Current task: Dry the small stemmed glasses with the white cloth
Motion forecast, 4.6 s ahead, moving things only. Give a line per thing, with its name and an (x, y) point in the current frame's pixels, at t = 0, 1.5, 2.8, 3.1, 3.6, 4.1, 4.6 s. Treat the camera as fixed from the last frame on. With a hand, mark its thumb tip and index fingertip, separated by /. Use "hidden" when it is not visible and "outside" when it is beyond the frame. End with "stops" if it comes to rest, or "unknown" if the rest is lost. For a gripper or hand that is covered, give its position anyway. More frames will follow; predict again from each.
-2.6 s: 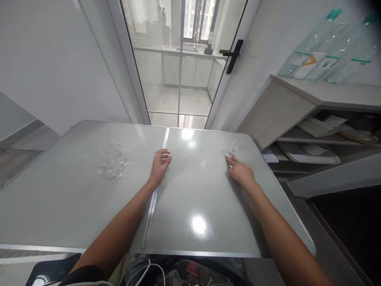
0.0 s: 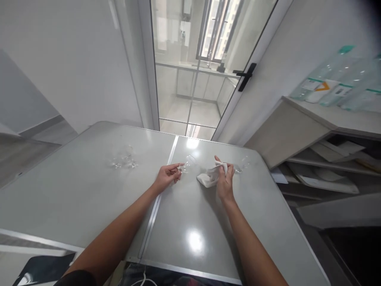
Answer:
white cloth: (211, 176) (209, 181) (205, 180) (203, 180) (200, 182) (196, 188) (199, 188)
small clear stemmed glass: (186, 166) (194, 185) (195, 184) (194, 181) (190, 184) (192, 183) (195, 180)
left hand: (181, 173)/(184, 165) (188, 189)/(193, 179) (188, 185)/(192, 181) (188, 185)/(195, 177) (180, 168)/(176, 176) (180, 170)/(177, 177) (185, 174)/(180, 176)
right hand: (222, 167)/(218, 159) (208, 194)/(205, 179) (203, 192)/(197, 183) (204, 182)/(204, 171) (195, 197)/(187, 189) (198, 187)/(198, 174) (204, 181)/(204, 173)

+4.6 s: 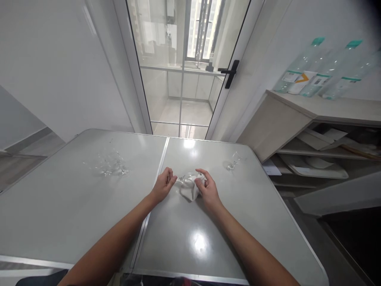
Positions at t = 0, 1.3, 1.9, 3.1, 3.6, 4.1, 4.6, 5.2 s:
white cloth: (190, 188) (199, 178) (199, 177) (195, 185) (193, 184) (195, 184) stops
left hand: (175, 176)/(171, 179) (180, 184)/(181, 183) (180, 183)/(181, 181) (182, 182)/(180, 180) (182, 183)/(180, 179) (182, 187)/(182, 184) (182, 182)/(182, 183) (181, 182)/(180, 182)
right hand: (195, 181)/(195, 173) (197, 187)/(192, 181) (196, 185)/(196, 175) (198, 179)/(198, 171) (198, 185)/(194, 176) (195, 185)/(195, 175) (199, 176)/(199, 170) (196, 183)/(196, 174)

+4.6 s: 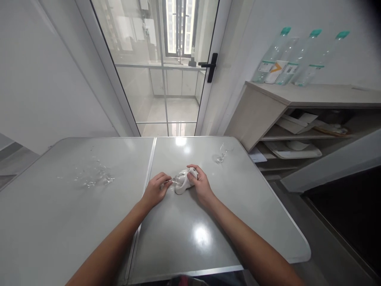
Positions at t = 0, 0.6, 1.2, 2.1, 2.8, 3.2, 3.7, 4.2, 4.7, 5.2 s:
white cloth: (185, 181) (186, 180) (187, 182) (178, 181) (186, 172) (180, 183) (188, 188) (178, 197) (173, 193) (178, 198)
small clear stemmed glass: (179, 180) (178, 179) (178, 180) (174, 187) (176, 176) (176, 187) (179, 184) (177, 185) (169, 187) (167, 183)
left hand: (171, 183)/(172, 184) (170, 182)/(170, 183) (170, 182)/(169, 182) (173, 190)/(171, 195) (166, 179)/(167, 181) (173, 192)/(174, 193) (171, 187)/(171, 188) (173, 188)/(176, 191) (177, 195)/(180, 184) (168, 192)/(172, 177)
right hand: (188, 174)/(188, 168) (186, 181)/(185, 172) (187, 180)/(186, 174) (182, 190)/(175, 185) (185, 188)/(176, 176) (179, 190)/(173, 181) (189, 174)/(183, 174) (184, 185)/(177, 175) (176, 189)/(173, 183) (176, 189)/(175, 191)

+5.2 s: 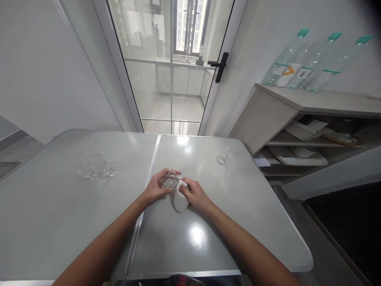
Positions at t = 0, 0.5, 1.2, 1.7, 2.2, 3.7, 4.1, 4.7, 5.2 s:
white cloth: (180, 197) (177, 201) (178, 198) (181, 200) (183, 204) (185, 193) (186, 183) (181, 199) (197, 184)
small clear stemmed glass: (170, 181) (170, 183) (169, 180) (169, 179) (170, 183) (173, 185) (170, 180) (172, 178) (210, 159)
left hand: (172, 190)/(176, 176) (170, 191)/(176, 177) (170, 187)/(175, 176) (168, 186)/(174, 176) (167, 188)/(174, 177) (175, 198)/(177, 177) (169, 189)/(171, 170) (173, 186)/(173, 168) (169, 174)/(171, 165)
right hand: (179, 188)/(178, 190) (175, 195)/(174, 191) (178, 191)/(175, 187) (178, 191)/(175, 187) (179, 191)/(175, 192) (183, 182)/(183, 181) (187, 179)/(189, 186) (185, 203)/(170, 188) (208, 181)/(204, 166)

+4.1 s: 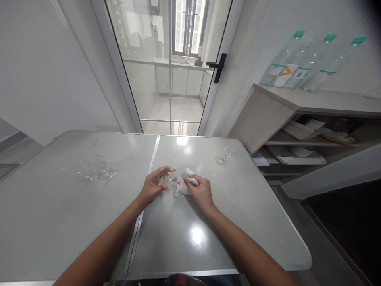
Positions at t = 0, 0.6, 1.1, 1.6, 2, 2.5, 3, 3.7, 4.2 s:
white cloth: (186, 184) (180, 199) (197, 184) (209, 172) (209, 171) (210, 171) (210, 170) (212, 170) (184, 189)
small clear stemmed glass: (169, 180) (172, 178) (209, 159) (214, 157) (214, 155) stops
left hand: (168, 189)/(171, 171) (172, 186)/(173, 168) (168, 175)/(170, 166) (167, 173)/(170, 168) (166, 172)/(170, 168) (166, 172)/(170, 170) (166, 173)/(171, 171) (167, 173)/(171, 172) (177, 187)/(178, 182)
right hand: (186, 180)/(188, 187) (184, 203)/(169, 189) (208, 181)/(203, 166) (212, 175)/(209, 163) (213, 175)/(209, 162) (214, 175)/(210, 163) (213, 174)/(210, 162) (214, 173)/(211, 167) (191, 174)/(183, 173)

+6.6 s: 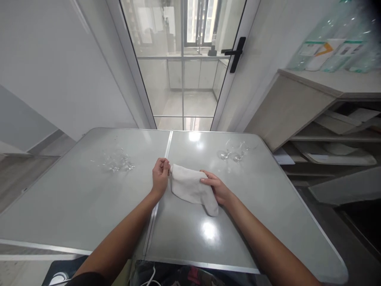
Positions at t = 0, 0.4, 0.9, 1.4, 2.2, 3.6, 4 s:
white cloth: (192, 188) (195, 188) (195, 190) (195, 191) (195, 191) (194, 178) (195, 187)
small clear stemmed glass: (126, 162) (126, 162) (126, 162) (119, 159) (120, 158) (172, 169) (188, 177)
left hand: (167, 161)/(168, 165) (150, 159)/(148, 156) (129, 155)/(109, 151) (128, 156)/(113, 151) (132, 157)/(117, 156) (177, 173)/(175, 160) (185, 181)/(190, 171)
right hand: (201, 180)/(198, 178) (201, 175)/(200, 173) (200, 177)/(199, 176) (199, 178)/(198, 176) (199, 178)/(198, 177) (204, 170)/(201, 166) (191, 188)/(194, 164)

